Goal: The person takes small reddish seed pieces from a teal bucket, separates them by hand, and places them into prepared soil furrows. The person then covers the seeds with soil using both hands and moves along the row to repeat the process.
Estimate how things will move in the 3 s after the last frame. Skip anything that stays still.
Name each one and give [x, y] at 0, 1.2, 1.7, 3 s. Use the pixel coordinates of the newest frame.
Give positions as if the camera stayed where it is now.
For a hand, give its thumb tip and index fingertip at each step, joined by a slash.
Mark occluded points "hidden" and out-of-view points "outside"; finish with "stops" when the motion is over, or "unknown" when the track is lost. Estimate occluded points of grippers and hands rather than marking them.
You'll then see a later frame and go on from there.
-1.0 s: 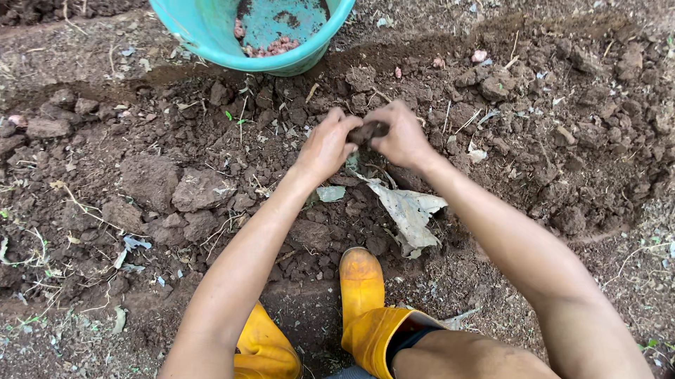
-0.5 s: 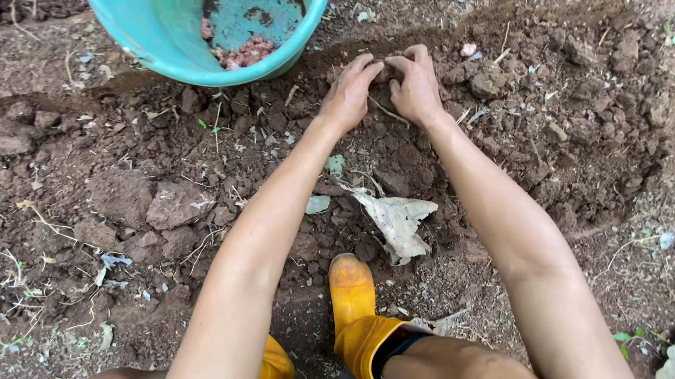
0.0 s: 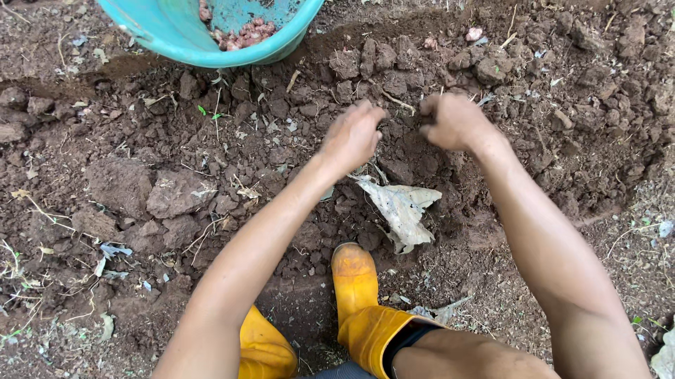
small brown soil clod: [428, 106] [444, 95] [430, 40] [430, 45]
rounded brown soil clod: hidden [406, 121] [408, 80] [401, 88]
left hand: [376, 136]/[384, 123] [407, 131]/[401, 117] [408, 84]/[396, 77] [416, 123]/[415, 105]
right hand: [419, 128]/[418, 116] [428, 102]/[430, 89] [428, 49]/[439, 23] [470, 49]/[468, 25]

